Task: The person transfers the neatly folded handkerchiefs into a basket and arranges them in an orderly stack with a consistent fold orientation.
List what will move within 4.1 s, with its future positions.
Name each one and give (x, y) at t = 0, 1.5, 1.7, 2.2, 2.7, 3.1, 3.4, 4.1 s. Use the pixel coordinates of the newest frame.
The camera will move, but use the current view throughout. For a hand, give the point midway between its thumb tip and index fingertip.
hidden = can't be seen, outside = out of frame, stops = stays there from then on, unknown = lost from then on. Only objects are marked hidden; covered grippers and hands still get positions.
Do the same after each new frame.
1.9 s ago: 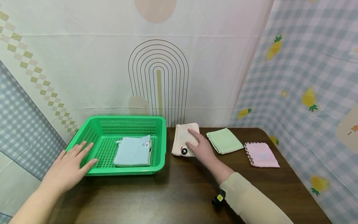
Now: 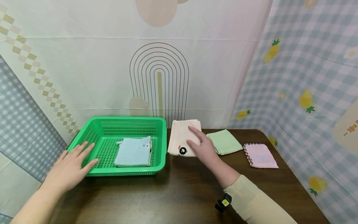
pale peach handkerchief with black emblem: (185, 138) (180, 130) (177, 131) (170, 132) (164, 133) (159, 134) (155, 135) (148, 137)
right hand: (189, 133) (183, 125) (180, 125) (172, 126) (167, 126) (162, 128) (158, 128) (150, 130)

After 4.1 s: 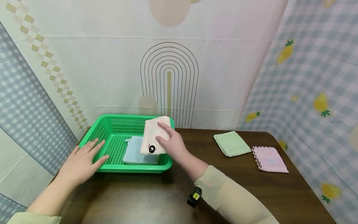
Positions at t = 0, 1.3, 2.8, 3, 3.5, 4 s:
pale peach handkerchief with black emblem: (156, 136) (143, 138) (136, 141) (137, 141) (138, 142) (139, 145)
right hand: (158, 129) (144, 132) (137, 134) (138, 135) (141, 137) (144, 139)

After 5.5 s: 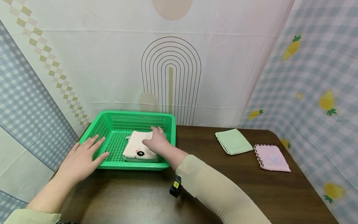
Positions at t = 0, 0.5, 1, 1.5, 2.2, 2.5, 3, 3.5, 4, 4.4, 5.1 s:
right hand: (149, 133) (148, 130) (148, 130) (149, 134) (153, 138) (156, 141) (162, 143) (167, 145) (174, 146) (180, 147) unknown

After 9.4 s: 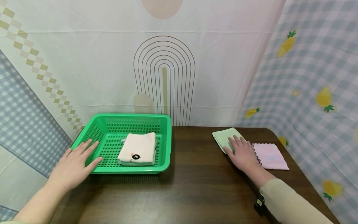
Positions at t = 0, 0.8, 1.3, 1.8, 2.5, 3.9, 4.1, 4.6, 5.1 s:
right hand: (227, 143) (230, 138) (232, 135) (232, 134) (232, 135) (230, 139) (229, 139) (228, 136) (227, 134)

